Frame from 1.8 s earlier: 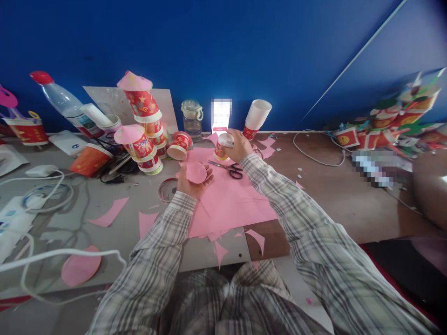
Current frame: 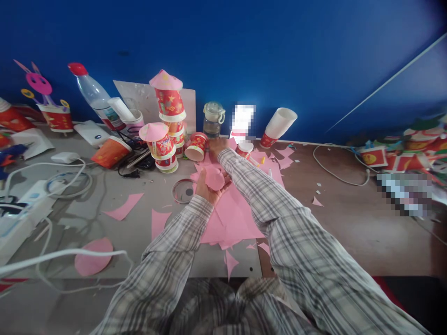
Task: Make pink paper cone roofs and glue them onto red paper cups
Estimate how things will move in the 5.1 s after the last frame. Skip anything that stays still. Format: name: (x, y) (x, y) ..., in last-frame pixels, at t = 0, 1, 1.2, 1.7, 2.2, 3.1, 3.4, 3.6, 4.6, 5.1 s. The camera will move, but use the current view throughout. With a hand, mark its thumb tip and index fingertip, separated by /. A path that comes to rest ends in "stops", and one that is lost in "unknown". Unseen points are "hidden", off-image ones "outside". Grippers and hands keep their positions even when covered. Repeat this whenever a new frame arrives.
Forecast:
pink paper cone: (214, 179) (235, 187) (236, 192) (235, 193) (237, 192) (235, 193) (236, 193) (237, 193) (240, 188) (239, 189)
white glue stick: hidden hidden (260, 187) (250, 198) (259, 187) (247, 199) (242, 201) (243, 199) (247, 193) (246, 193)
left hand: (202, 168)/(220, 170) (222, 173)/(242, 178) (226, 176)/(244, 179) (228, 178)/(245, 179) (225, 177)/(244, 180) (225, 177)/(244, 182) (226, 177)/(245, 182) (228, 177)/(248, 180) (245, 201)/(245, 179) (244, 195)/(245, 182)

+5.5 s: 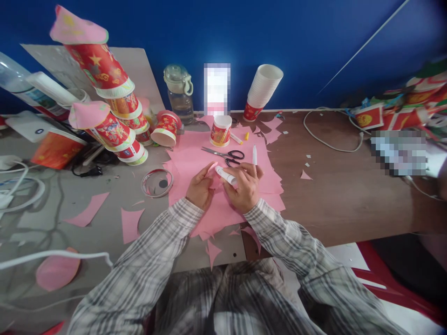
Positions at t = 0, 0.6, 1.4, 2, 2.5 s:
pink paper cone: (212, 172) (211, 180) (216, 174) (209, 182) (211, 180)
white glue stick: (226, 176) (222, 187) (229, 180) (221, 186) (223, 185)
left hand: (216, 180)/(215, 161) (194, 163)/(222, 166) (191, 164)/(217, 162) (196, 164)/(220, 165) (199, 165)/(217, 164)
right hand: (224, 177)/(223, 170) (218, 186)/(214, 180) (223, 179)/(223, 174) (218, 184)/(215, 178) (220, 183)/(218, 178)

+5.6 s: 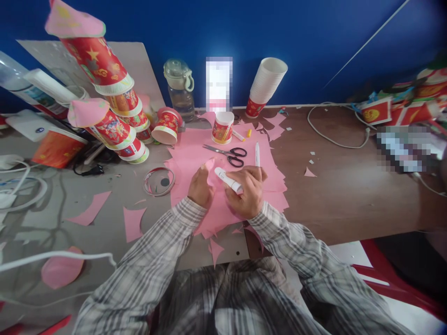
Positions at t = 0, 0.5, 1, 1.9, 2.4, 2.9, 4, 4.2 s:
pink paper cone: (212, 173) (213, 173) (215, 173) (202, 172) stops
red patterned paper cup: (223, 128) (223, 128) (223, 128) (223, 128) (224, 127) (226, 123) (233, 193) (234, 194)
white glue stick: (229, 181) (229, 174) (239, 171) (251, 160) (253, 161) (255, 158) (255, 167) (253, 171)
right hand: (224, 181)/(224, 175) (226, 175)/(226, 169) (234, 174)/(235, 166) (246, 163)/(247, 153) (247, 163)/(248, 154) (249, 162)/(251, 153) (251, 164)/(253, 164) (245, 170)/(248, 168)

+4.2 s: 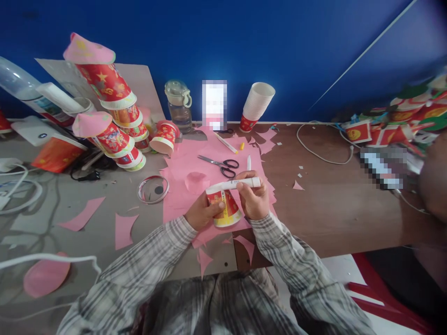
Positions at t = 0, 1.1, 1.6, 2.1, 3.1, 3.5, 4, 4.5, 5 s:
red patterned paper cup: (224, 205) (224, 207) (224, 209) (222, 207) (223, 208) (225, 212) (249, 226) (232, 201) (227, 195)
white glue stick: (242, 183) (246, 183) (246, 185) (245, 186) (242, 181) (241, 179) (245, 175) (248, 172) (251, 171)
left hand: (227, 204)/(228, 195) (230, 210)/(230, 199) (230, 213)/(230, 201) (229, 208)/(230, 194) (229, 210)/(228, 198) (229, 213)/(233, 204) (256, 234)/(265, 214) (232, 207)/(242, 189) (221, 191)/(228, 180)

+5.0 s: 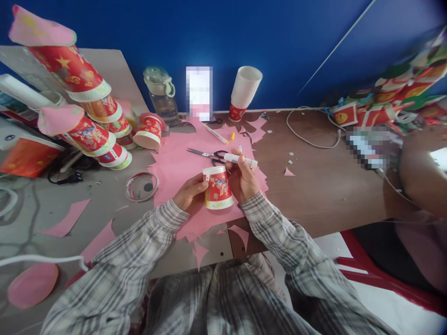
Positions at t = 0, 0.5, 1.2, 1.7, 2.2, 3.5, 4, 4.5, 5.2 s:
white glue stick: (241, 161) (240, 167) (239, 178) (232, 185) (239, 177) (238, 168) (232, 183) (233, 167) (240, 167)
left hand: (211, 184)/(218, 172) (205, 176)/(214, 165) (220, 190)/(215, 169) (222, 191)/(214, 169) (221, 192)/(214, 169) (216, 187)/(216, 170) (223, 193)/(213, 171) (226, 201)/(221, 180) (215, 188)/(219, 172)

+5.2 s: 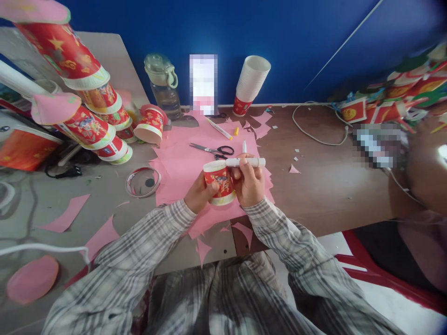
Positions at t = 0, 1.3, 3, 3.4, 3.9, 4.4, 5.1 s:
white glue stick: (246, 162) (247, 164) (245, 172) (242, 160) (245, 166) (245, 160) hidden
left hand: (219, 184)/(223, 167) (224, 186)/(224, 167) (227, 191)/(220, 169) (230, 197)/(227, 175) (225, 188)/(220, 167) (229, 193)/(221, 169) (225, 188)/(226, 168)
right hand: (239, 157)/(239, 162) (239, 161)/(237, 163) (232, 170)/(233, 168) (236, 154)/(236, 163) (236, 163)/(233, 164) (237, 153)/(237, 161) unknown

